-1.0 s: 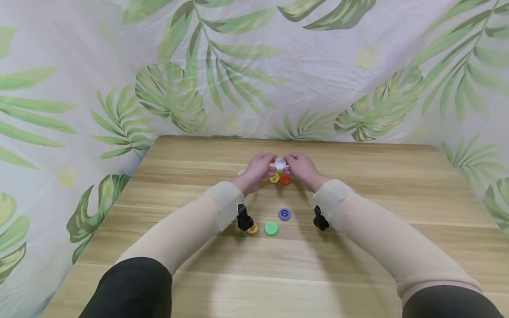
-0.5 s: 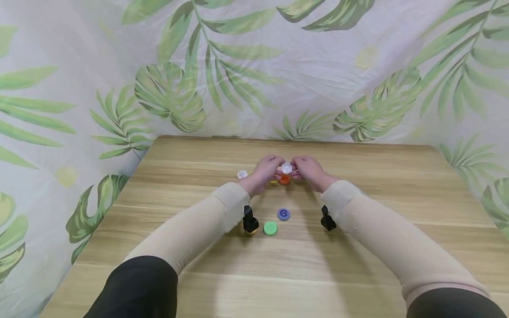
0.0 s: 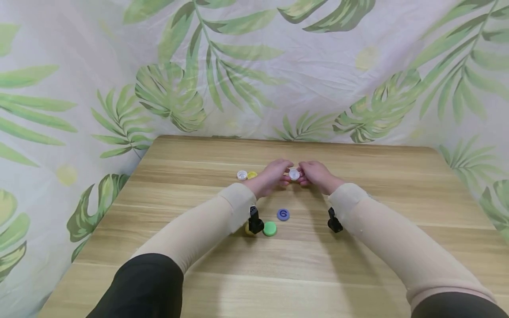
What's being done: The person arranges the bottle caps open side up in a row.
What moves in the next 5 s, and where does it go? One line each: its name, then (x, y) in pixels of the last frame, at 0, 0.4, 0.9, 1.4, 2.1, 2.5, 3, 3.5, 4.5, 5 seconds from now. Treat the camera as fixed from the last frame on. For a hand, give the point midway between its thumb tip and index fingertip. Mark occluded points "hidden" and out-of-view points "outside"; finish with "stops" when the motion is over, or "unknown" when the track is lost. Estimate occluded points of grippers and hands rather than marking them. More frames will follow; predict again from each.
blue bottle cap: (283, 215) (283, 215) (283, 215) (283, 215) (282, 215) (287, 200) (286, 199) (286, 200) (289, 194) (290, 179)
left hand: (282, 164) (288, 168) (282, 168) (273, 176) (271, 187) (271, 186) (272, 188) (272, 187) (277, 184) (277, 174)
right hand: (288, 168) (289, 172) (289, 173) (290, 178) (274, 209) (276, 200) (279, 197) (279, 197) (283, 195) (284, 179)

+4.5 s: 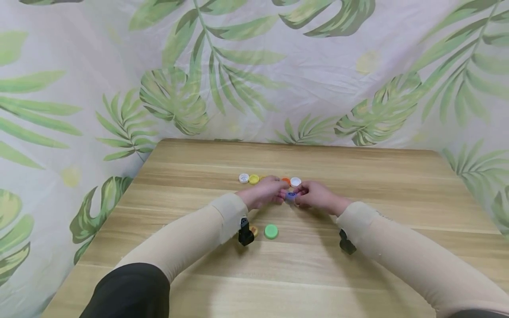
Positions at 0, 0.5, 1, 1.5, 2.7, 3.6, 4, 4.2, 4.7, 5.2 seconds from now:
blue bottle cap: (291, 196) (292, 181) (297, 172) (301, 171) (310, 180) (307, 182) stops
green bottle cap: (271, 231) (271, 231) (271, 231) (271, 231) (271, 231) (271, 231) (271, 231) (271, 231) (271, 230) (279, 204)
left hand: (279, 186) (279, 177) (283, 170) (286, 166) (300, 174) (287, 173) (274, 182) (271, 187) (268, 191) (269, 196)
right hand: (284, 197) (285, 182) (290, 169) (296, 165) (301, 172) (301, 179) (295, 183) (278, 198) (263, 226) (271, 205)

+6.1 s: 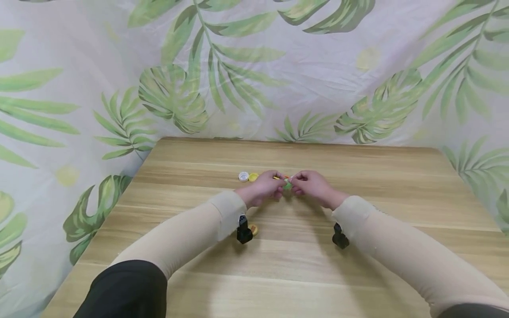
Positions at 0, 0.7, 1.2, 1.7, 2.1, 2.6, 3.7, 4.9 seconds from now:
green bottle cap: (287, 185) (294, 174) (298, 170) (307, 168) (310, 170) (315, 171) (321, 177) (317, 180)
left hand: (277, 182) (281, 171) (284, 165) (294, 160) (299, 161) (304, 161) (313, 167) (267, 175)
right hand: (281, 181) (290, 170) (294, 165) (302, 163) (305, 163) (308, 165) (313, 173) (311, 169)

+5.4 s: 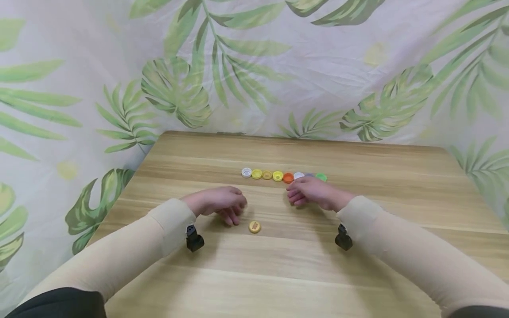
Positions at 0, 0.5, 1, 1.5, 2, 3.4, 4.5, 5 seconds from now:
gold bottle cap: (254, 227) (271, 208) (279, 201) (279, 198) (289, 178) (306, 165) (318, 171) (319, 171)
left hand: (238, 205) (255, 201) (265, 196) (268, 195) (275, 175) (294, 162) (307, 160) (310, 161)
right hand: (279, 188) (275, 199) (273, 202) (270, 199) (281, 177) (298, 163) (310, 164) (312, 164)

